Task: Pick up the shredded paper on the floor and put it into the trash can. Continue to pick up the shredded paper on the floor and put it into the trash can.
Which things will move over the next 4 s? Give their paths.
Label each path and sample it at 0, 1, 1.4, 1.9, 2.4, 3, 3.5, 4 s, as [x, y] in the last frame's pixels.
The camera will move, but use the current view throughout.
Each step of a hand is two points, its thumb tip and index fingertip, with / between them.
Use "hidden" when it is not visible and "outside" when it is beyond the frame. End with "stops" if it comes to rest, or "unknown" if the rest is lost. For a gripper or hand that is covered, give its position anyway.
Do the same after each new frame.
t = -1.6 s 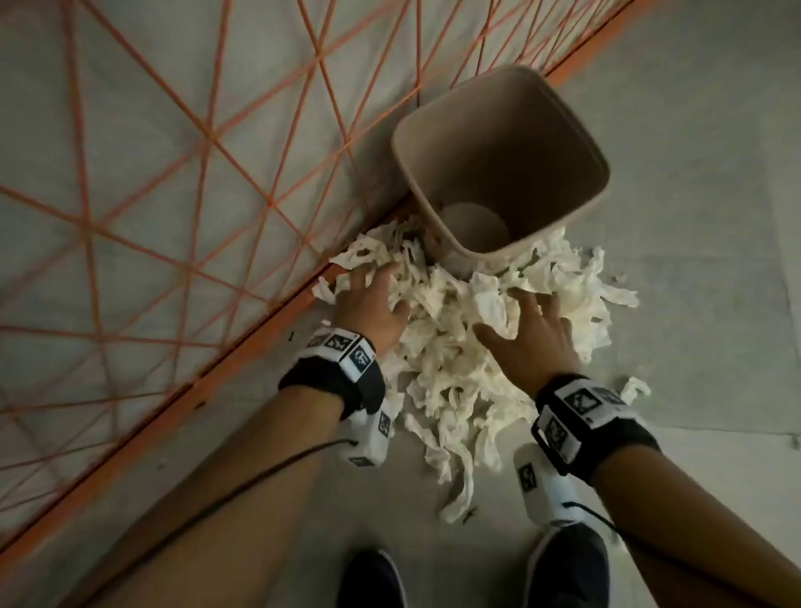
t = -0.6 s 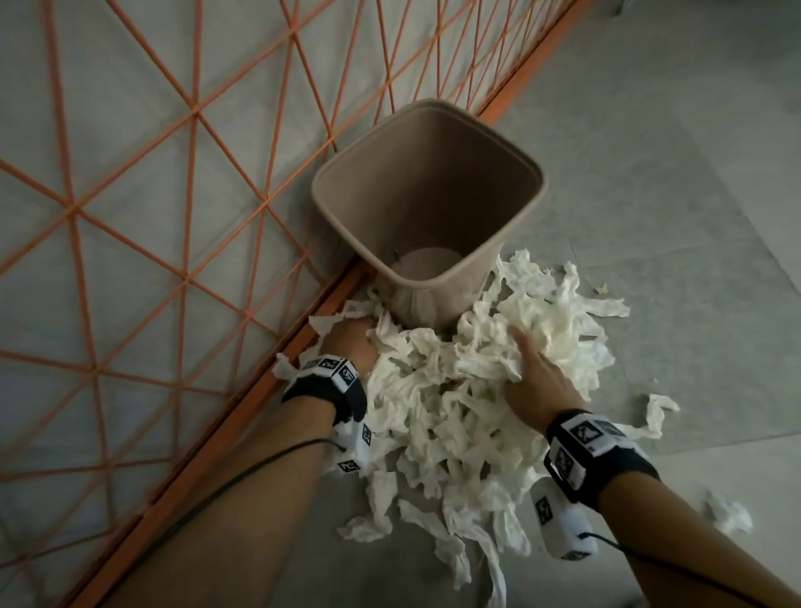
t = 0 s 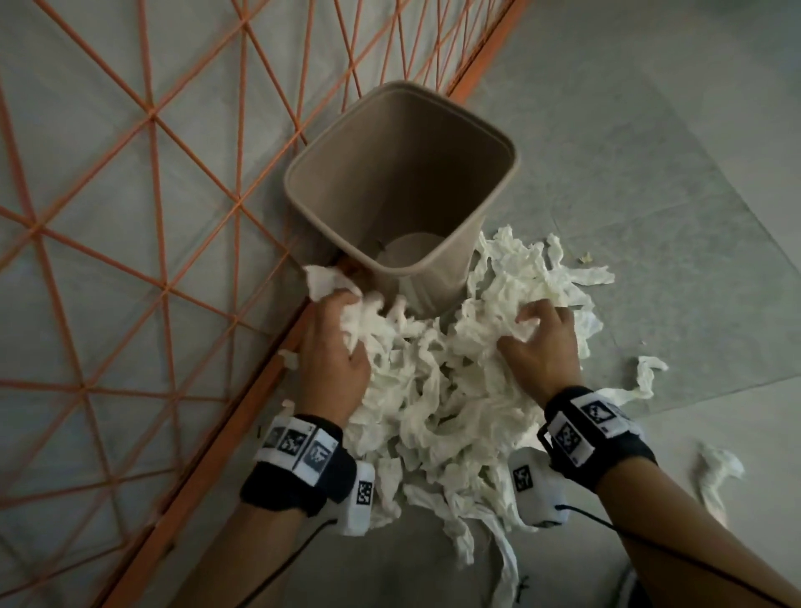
bunch of white shredded paper: [444, 364] [529, 341] [463, 55] [417, 192] [403, 237] stops
large bunch of white shredded paper: [444, 439] [444, 439] [444, 439] [444, 439] [444, 439] [475, 416] [521, 404] [512, 411]
left hand: [355, 345]/[356, 300] [481, 346]/[488, 358] outside [406, 181]/[412, 176] [384, 378]/[392, 363] [390, 377]/[404, 384] [503, 332]/[476, 307] [468, 323]/[483, 315]
right hand: [503, 339]/[515, 313] [585, 285]/[562, 295] outside [449, 152]/[419, 127] [532, 308]/[532, 279] [568, 345]/[560, 329] [601, 366]/[596, 357] [545, 403]/[548, 422]

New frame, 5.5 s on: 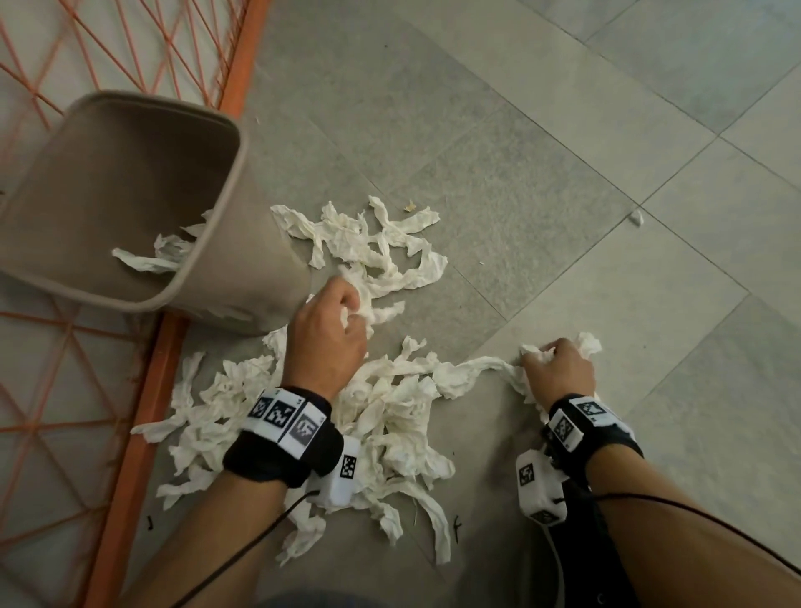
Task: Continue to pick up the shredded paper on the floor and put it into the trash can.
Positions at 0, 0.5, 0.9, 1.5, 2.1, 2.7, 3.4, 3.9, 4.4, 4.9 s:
large bunch of white shredded paper: [376, 401] [393, 411] [326, 393] [367, 376] [389, 366] [348, 389] [306, 427] [273, 447] [247, 440] [161, 493]
left hand: [353, 317]/[354, 308] [416, 288]/[422, 278] [355, 336]/[353, 334] [341, 242]/[324, 206] [374, 261]/[362, 280] [333, 309]/[311, 338] [298, 345]/[286, 359] [247, 359]/[248, 365] [214, 388]/[199, 367] [57, 457]/[73, 470]
right hand: [527, 350]/[541, 354] [545, 363]/[558, 362] [410, 291]/[402, 268] [423, 287]/[427, 290] [389, 316]/[393, 262] [391, 306]/[403, 313] [333, 415]/[333, 354] [359, 400]/[341, 391] [322, 392]/[318, 383] [299, 421]/[278, 393]

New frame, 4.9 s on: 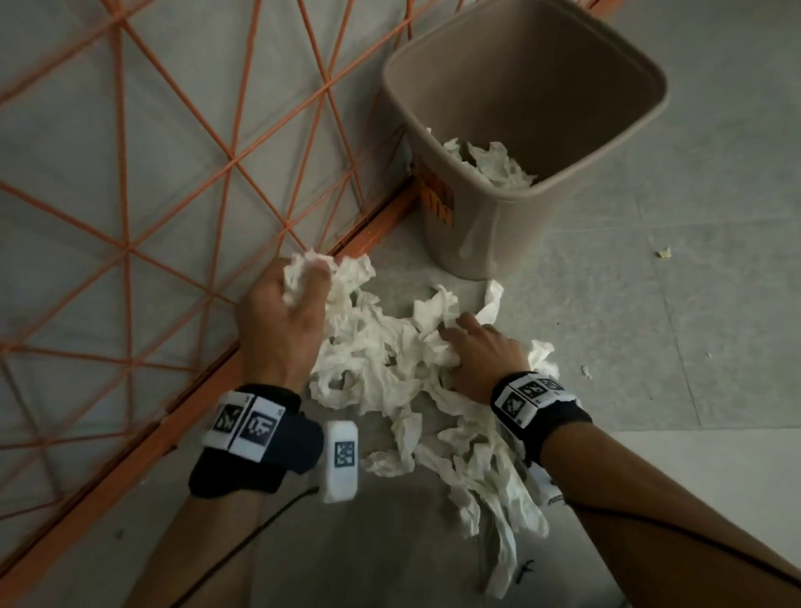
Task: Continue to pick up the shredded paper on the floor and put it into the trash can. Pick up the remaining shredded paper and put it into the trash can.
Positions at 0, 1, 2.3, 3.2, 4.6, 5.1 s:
large bunch of white shredded paper: [382, 351] [434, 383] [436, 400] [494, 301] [506, 139] [506, 139]
small bunch of white shredded paper: hidden [494, 497] [494, 497] [494, 497] [494, 497] [478, 487]
left hand: [321, 264]/[318, 282] [399, 357]/[403, 342] [415, 398]/[419, 383] [464, 208]/[451, 272] [383, 379]/[399, 344] [364, 380]/[407, 351]
right hand: [450, 369]/[441, 332] [475, 373]/[471, 337] [444, 361]/[448, 326] [596, 227]/[606, 261] [521, 275]/[507, 264] [501, 374]/[488, 376]

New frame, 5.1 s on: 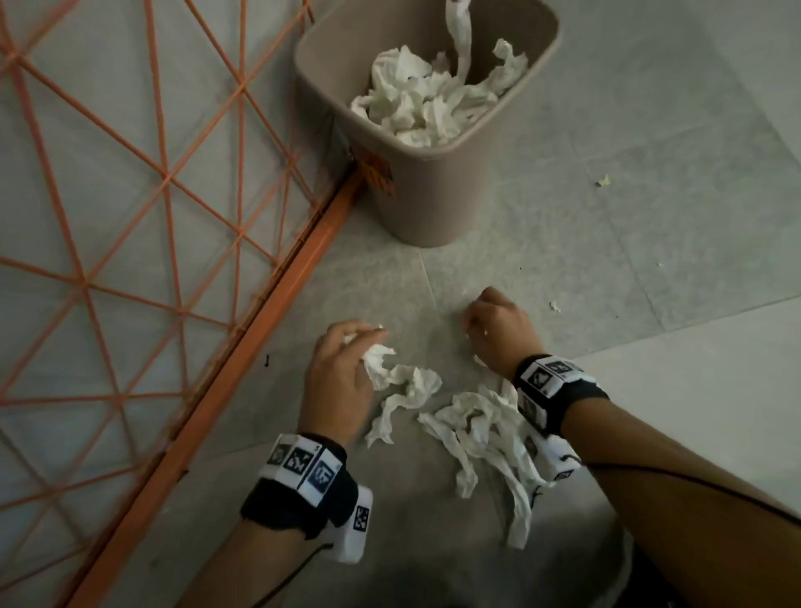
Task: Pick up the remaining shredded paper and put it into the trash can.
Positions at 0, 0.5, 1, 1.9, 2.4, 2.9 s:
small bunch of white shredded paper: [463, 420] [488, 427] [534, 449] [515, 377] [457, 415] [654, 0]
left hand: [349, 360]/[383, 324] [391, 404]/[413, 391] [491, 458]/[497, 423] [454, 321]/[465, 313] [445, 436]/[444, 407] [525, 190]/[532, 124]
right hand: [478, 327]/[467, 332] [495, 366]/[501, 354] [563, 380]/[563, 361] [532, 391]/[529, 401] [451, 407]/[450, 395] [523, 112]/[496, 121]

